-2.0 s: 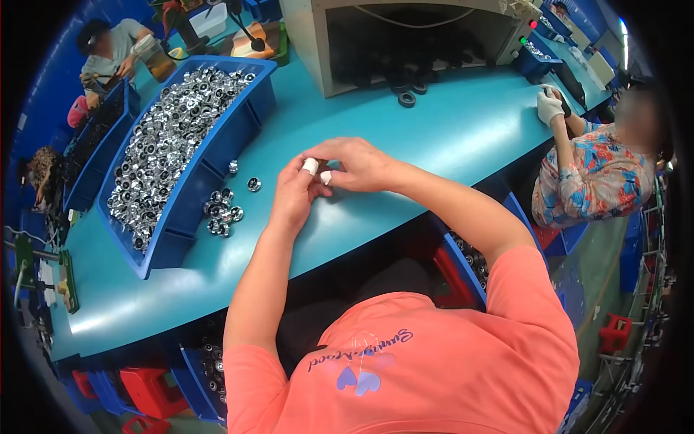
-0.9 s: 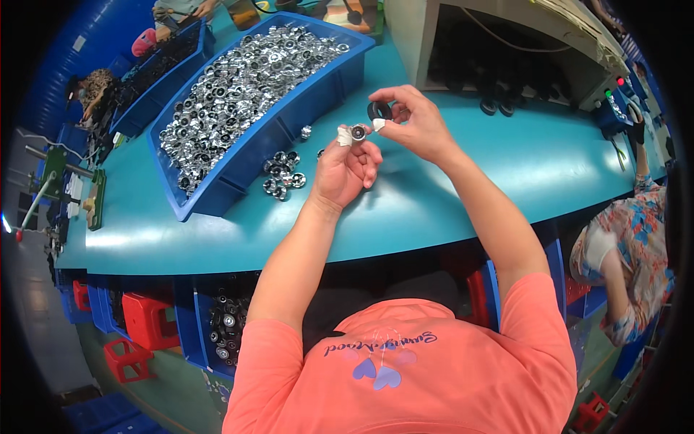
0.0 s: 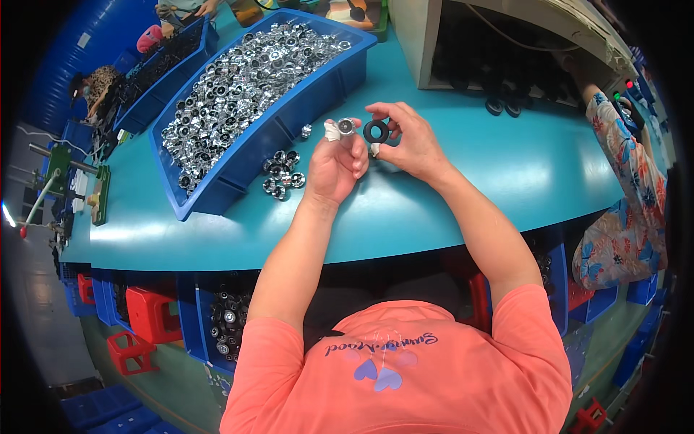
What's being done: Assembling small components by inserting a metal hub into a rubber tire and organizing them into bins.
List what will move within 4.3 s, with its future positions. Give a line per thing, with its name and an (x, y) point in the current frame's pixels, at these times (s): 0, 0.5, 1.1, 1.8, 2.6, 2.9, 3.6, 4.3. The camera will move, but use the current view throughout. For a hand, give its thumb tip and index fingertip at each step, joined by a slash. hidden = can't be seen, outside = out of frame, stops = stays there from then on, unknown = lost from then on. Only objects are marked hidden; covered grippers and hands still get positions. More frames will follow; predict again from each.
chrome wheel hub: (346, 126) (346, 123) (357, 129) (390, 104) (384, 110) (369, 122) (370, 119) (370, 128)
black rubber tire: (376, 131) (367, 134) (364, 154) (370, 139) (349, 128) (351, 133) (352, 132) (356, 132)
left hand: (330, 124)/(358, 122) (332, 122)/(355, 117) (350, 128)/(367, 130) (381, 156)/(371, 121) (328, 122)/(358, 119) (327, 122)/(357, 119) (330, 124)/(362, 120) (346, 126)/(357, 118)
right hand: (375, 148)/(369, 109) (370, 153)/(366, 106) (365, 150)/(357, 123) (394, 106)/(386, 97) (390, 118)/(378, 101) (377, 131)/(365, 113) (378, 129)/(366, 111) (370, 142)/(364, 118)

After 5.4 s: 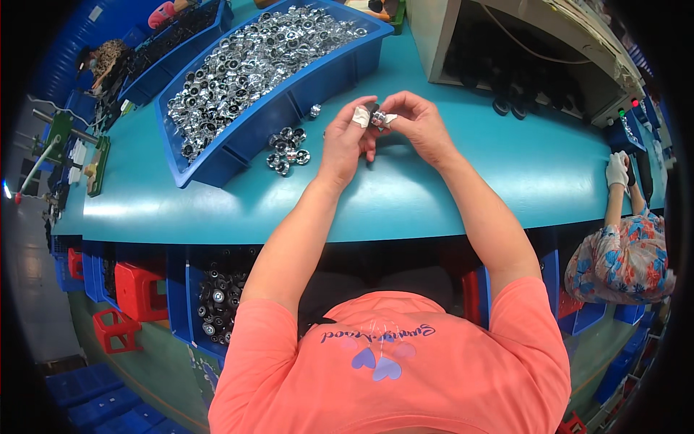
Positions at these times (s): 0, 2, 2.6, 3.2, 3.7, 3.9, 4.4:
left hand: (362, 107)/(375, 100) (374, 116)/(377, 108) (369, 113)/(372, 105) (375, 118)/(376, 107) (388, 134)/(379, 101) stops

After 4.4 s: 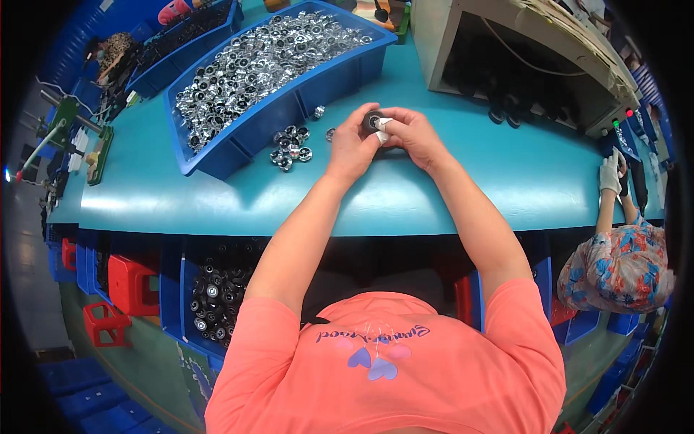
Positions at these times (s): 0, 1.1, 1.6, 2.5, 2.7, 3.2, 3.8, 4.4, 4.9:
chrome wheel hub: (374, 122) (375, 119) (374, 123) (376, 119) (376, 117) (258, 214) hidden hidden hidden
black rubber tire: (372, 120) (373, 119) (373, 123) (375, 119) (375, 117) (258, 214) hidden hidden hidden
chrome wheel hub: (332, 135) (332, 135) (332, 135) (332, 135) (332, 135) (332, 135) (332, 135) (356, 120) (381, 106)
black rubber tire: hidden hidden hidden hidden hidden hidden (352, 135) (324, 139) (345, 118)
left hand: (385, 136)/(378, 107) (393, 132)/(380, 113) (388, 135)/(378, 116) (373, 123)/(372, 108) (383, 129)/(374, 106) (267, 231)/(252, 203) (323, 154)/(331, 135) (303, 135)/(324, 119) (326, 113)/(347, 101)
right hand: (381, 124)/(373, 117) (391, 117)/(379, 111) (389, 121)/(378, 114) (384, 119)/(375, 113) (385, 112)/(376, 110) (429, 96)/(431, 91) (351, 156)/(358, 136) (341, 142)/(337, 124) (381, 121)/(375, 102)

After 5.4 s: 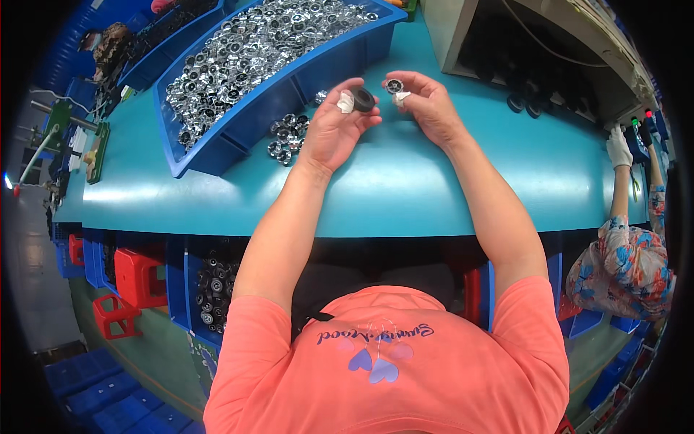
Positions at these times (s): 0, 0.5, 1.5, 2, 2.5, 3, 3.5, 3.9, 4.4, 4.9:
chrome wheel hub: (395, 87) (382, 98) (374, 108) (371, 113) (373, 109) (375, 105) (371, 106) (358, 114) (212, 290) hidden
black rubber tire: (361, 99) (350, 103) (364, 104) (358, 106) (363, 101) (363, 102) (369, 106) (358, 114) (212, 291) hidden
black rubber tire: (515, 103) (515, 103) (515, 103) (515, 103) (515, 103) (515, 103) (515, 103) (515, 103) (518, 104) (341, 141)
left hand: (346, 96)/(361, 84) (327, 90)/(353, 100) (365, 103)/(371, 92) (363, 107)/(367, 98) (364, 105)/(369, 92) (368, 109)/(370, 89) (385, 123)/(375, 92) (381, 124)/(358, 102) (222, 300)/(206, 280) (310, 147)/(336, 135)
right hand: (398, 99)/(387, 78) (387, 108)/(374, 89) (377, 115)/(375, 102) (376, 119)/(365, 106) (381, 115)/(370, 100) (382, 111)/(372, 98) (381, 104)/(372, 101) (396, 101)/(388, 97) (509, 110)/(520, 99) (356, 154)/(359, 138)

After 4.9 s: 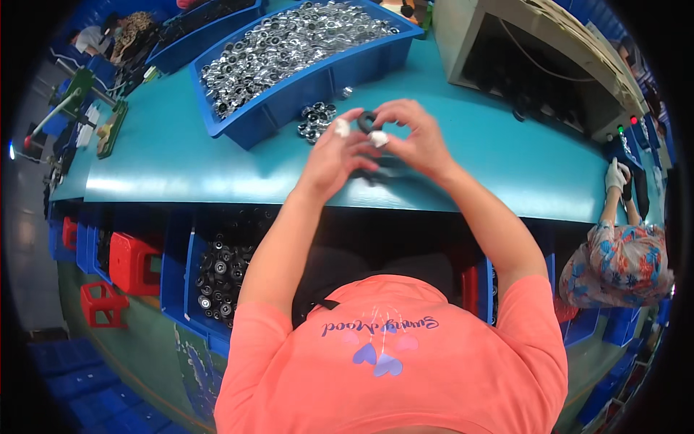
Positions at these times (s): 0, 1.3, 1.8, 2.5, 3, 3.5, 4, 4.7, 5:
chrome wheel hub: (347, 92) (386, 105) (399, 101) (390, 105) (378, 115) (377, 118) hidden hidden hidden
black rubber tire: (368, 122) (354, 128) (365, 108) (369, 106) (370, 110) (379, 109) (377, 107) (388, 106) (383, 105)
left hand: (341, 124)/(361, 120) (337, 119)/(359, 110) (346, 98)/(365, 105) (352, 101)/(366, 103) (360, 105)/(369, 98) (375, 113)/(376, 104) stops
right hand: (378, 134)/(381, 122) (381, 109)/(377, 96) (397, 105)/(392, 92) (392, 112)/(388, 96) (380, 118)/(380, 103) (381, 125)/(379, 106) (381, 120)/(374, 112) (381, 113)/(377, 111) (383, 114)/(376, 111)

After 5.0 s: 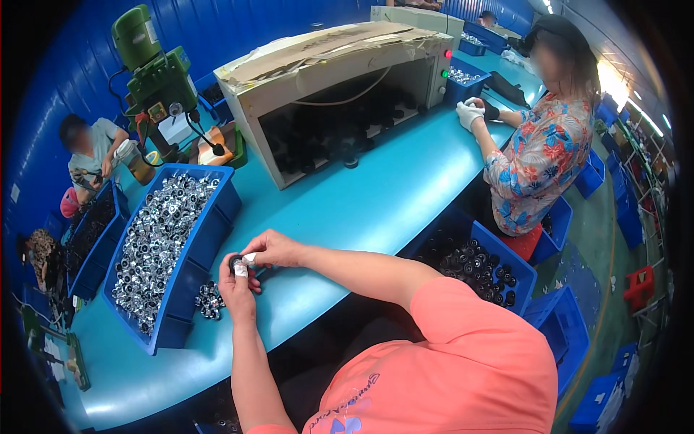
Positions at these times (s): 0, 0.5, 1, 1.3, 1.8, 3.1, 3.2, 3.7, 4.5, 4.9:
left hand: (240, 264)/(238, 254) (236, 264)/(236, 255) (239, 265)/(237, 257) (240, 264)/(238, 256) (257, 265)/(240, 252) (250, 266)/(246, 254) (249, 266)/(246, 255) (239, 268)/(239, 259) (262, 266)/(247, 253) (239, 266)/(233, 256)

